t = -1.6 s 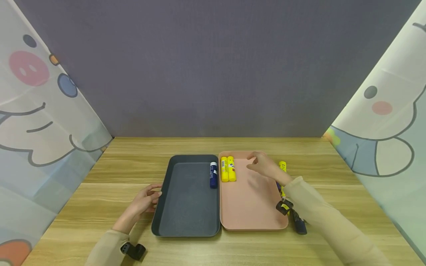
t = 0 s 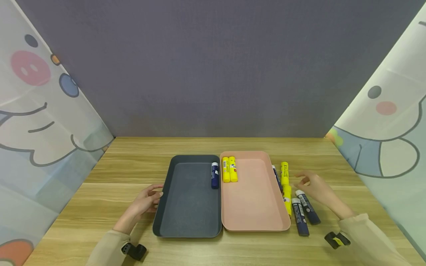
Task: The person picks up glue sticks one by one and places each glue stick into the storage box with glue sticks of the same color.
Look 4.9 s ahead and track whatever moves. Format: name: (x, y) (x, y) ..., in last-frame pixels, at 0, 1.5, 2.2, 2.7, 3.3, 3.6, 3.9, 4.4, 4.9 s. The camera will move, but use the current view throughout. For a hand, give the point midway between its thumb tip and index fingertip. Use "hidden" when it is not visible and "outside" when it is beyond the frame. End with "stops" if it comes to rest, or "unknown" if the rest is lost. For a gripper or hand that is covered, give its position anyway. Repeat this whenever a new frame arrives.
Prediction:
blue glue stick: (308, 207) (308, 207) (309, 207) (309, 207) (309, 202) (306, 196) (302, 192) (288, 186) (274, 177)
right hand: (300, 183) (312, 201) (310, 202) (310, 202) (310, 197) (308, 191) (303, 187) (289, 181) (272, 172)

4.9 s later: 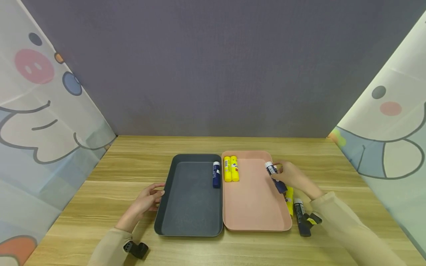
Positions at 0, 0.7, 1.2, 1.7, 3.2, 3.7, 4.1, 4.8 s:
blue glue stick: (276, 177) (254, 171) (240, 170) (228, 169) (204, 174) (202, 176) stops
right hand: (274, 172) (252, 166) (236, 167) (224, 164) (201, 173) (199, 175) (199, 176) (199, 169)

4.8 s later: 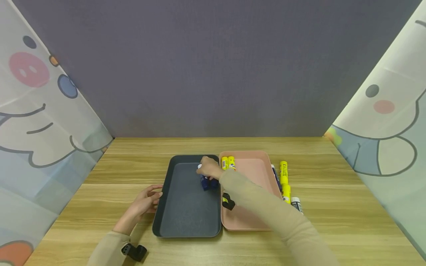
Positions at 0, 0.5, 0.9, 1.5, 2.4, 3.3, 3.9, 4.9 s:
right hand: (197, 170) (203, 170) (213, 170) (237, 166) (270, 160) (286, 163) (288, 168) (285, 172)

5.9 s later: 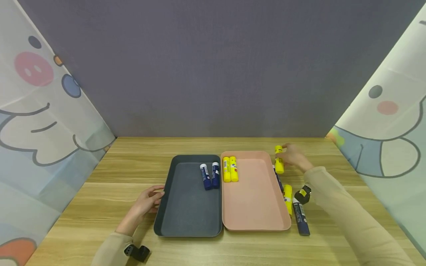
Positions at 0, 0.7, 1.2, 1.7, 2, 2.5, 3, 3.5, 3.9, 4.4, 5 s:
yellow glue stick: (279, 160) (260, 159) (253, 163) (249, 166) (246, 168) (245, 168) (245, 169) (240, 168) stops
right hand: (282, 153) (262, 152) (254, 156) (249, 159) (246, 161) (244, 163) (243, 164) (245, 162) (247, 161) (251, 162) (261, 164)

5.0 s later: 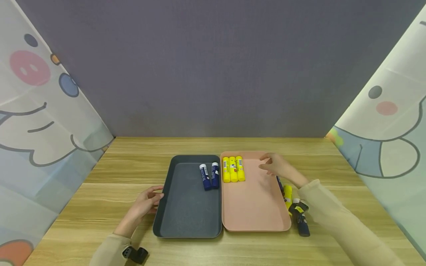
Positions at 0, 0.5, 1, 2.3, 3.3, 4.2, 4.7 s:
right hand: (261, 164) (274, 170) (286, 180) (303, 205) (302, 210) (305, 206) (302, 199)

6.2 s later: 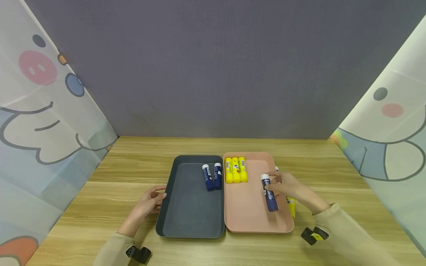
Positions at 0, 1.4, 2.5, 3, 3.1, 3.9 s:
blue glue stick: (269, 193) (232, 184) (211, 187) (205, 193) (204, 195) (203, 200)
right hand: (268, 184) (229, 175) (206, 179) (199, 188) (198, 190) (197, 199)

